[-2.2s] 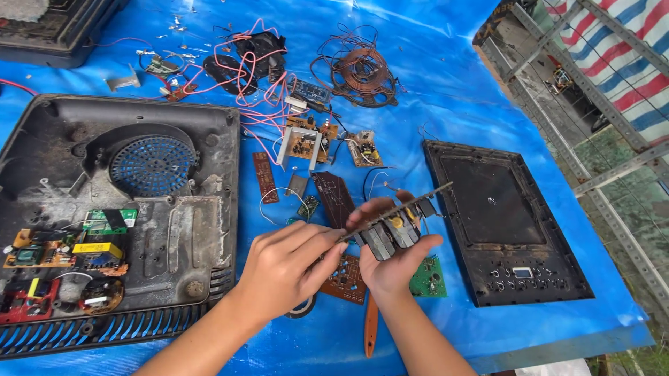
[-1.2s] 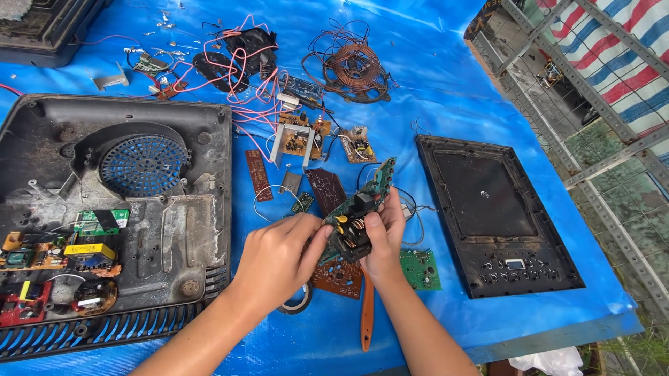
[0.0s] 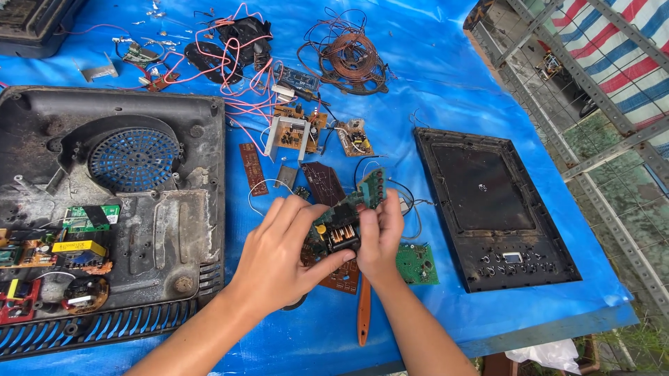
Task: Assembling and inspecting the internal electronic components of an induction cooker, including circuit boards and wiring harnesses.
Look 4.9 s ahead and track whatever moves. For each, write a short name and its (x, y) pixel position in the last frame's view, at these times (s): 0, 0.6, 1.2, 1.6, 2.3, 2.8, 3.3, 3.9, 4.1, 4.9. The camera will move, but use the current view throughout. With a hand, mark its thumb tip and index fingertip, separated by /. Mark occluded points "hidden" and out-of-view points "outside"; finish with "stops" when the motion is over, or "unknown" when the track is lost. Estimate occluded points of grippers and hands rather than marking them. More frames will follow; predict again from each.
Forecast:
green circuit board with black connectors: (345, 217) (335, 232) (330, 191) (329, 192) (301, 206) (335, 233) (357, 259) (348, 248) (345, 248) (355, 252)
left hand: (349, 255)/(327, 209) (342, 279)/(306, 220) (334, 238)/(302, 180) (329, 234)/(299, 183) (324, 227)/(322, 226) (310, 249)/(321, 219) (343, 270)/(317, 237) (336, 260)/(306, 237) (335, 262)/(306, 238) (341, 269)/(314, 243)
right hand: (368, 208)/(363, 201) (342, 273)/(333, 215) (329, 252)/(363, 209) (330, 254)/(363, 211) (319, 248)/(349, 209) (349, 305)/(390, 192) (342, 297)/(328, 215) (336, 276)/(315, 217) (333, 276)/(316, 217) (335, 285)/(317, 226)

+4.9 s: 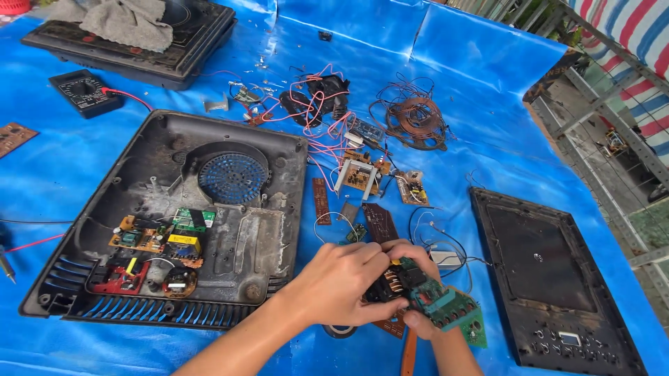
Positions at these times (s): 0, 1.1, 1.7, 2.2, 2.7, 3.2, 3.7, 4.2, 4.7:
green circuit board with black connectors: (420, 287) (410, 280) (409, 282) (406, 284) stops
right hand: (404, 311)/(388, 257) (391, 362)/(373, 279) (398, 308)/(383, 239) (395, 304)/(381, 240) (395, 296)/(383, 238) (395, 306)/(383, 242) stops

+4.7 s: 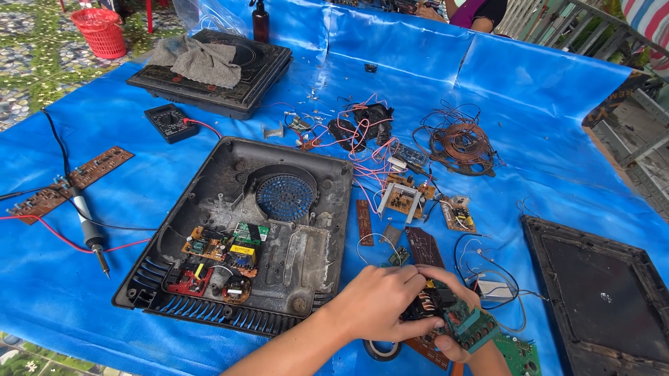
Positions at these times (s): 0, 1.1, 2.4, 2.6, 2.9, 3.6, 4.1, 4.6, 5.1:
green circuit board with black connectors: (450, 310) (448, 310) (451, 302) (437, 265) (429, 258) stops
left hand: (439, 322)/(409, 297) (439, 322)/(411, 295) (442, 315)/(413, 289) (431, 278)/(398, 265) (419, 272)/(405, 246) (409, 266)/(403, 244) (416, 261)/(396, 248) (421, 266)/(397, 249) (421, 266)/(395, 250)
right hand: (438, 330)/(425, 266) (438, 332)/(424, 267) (441, 330)/(424, 262) (446, 310)/(443, 266) (503, 319)/(456, 270) (469, 270)/(442, 274) (480, 282)/(439, 276) (469, 278)/(467, 306) (455, 282)/(454, 306)

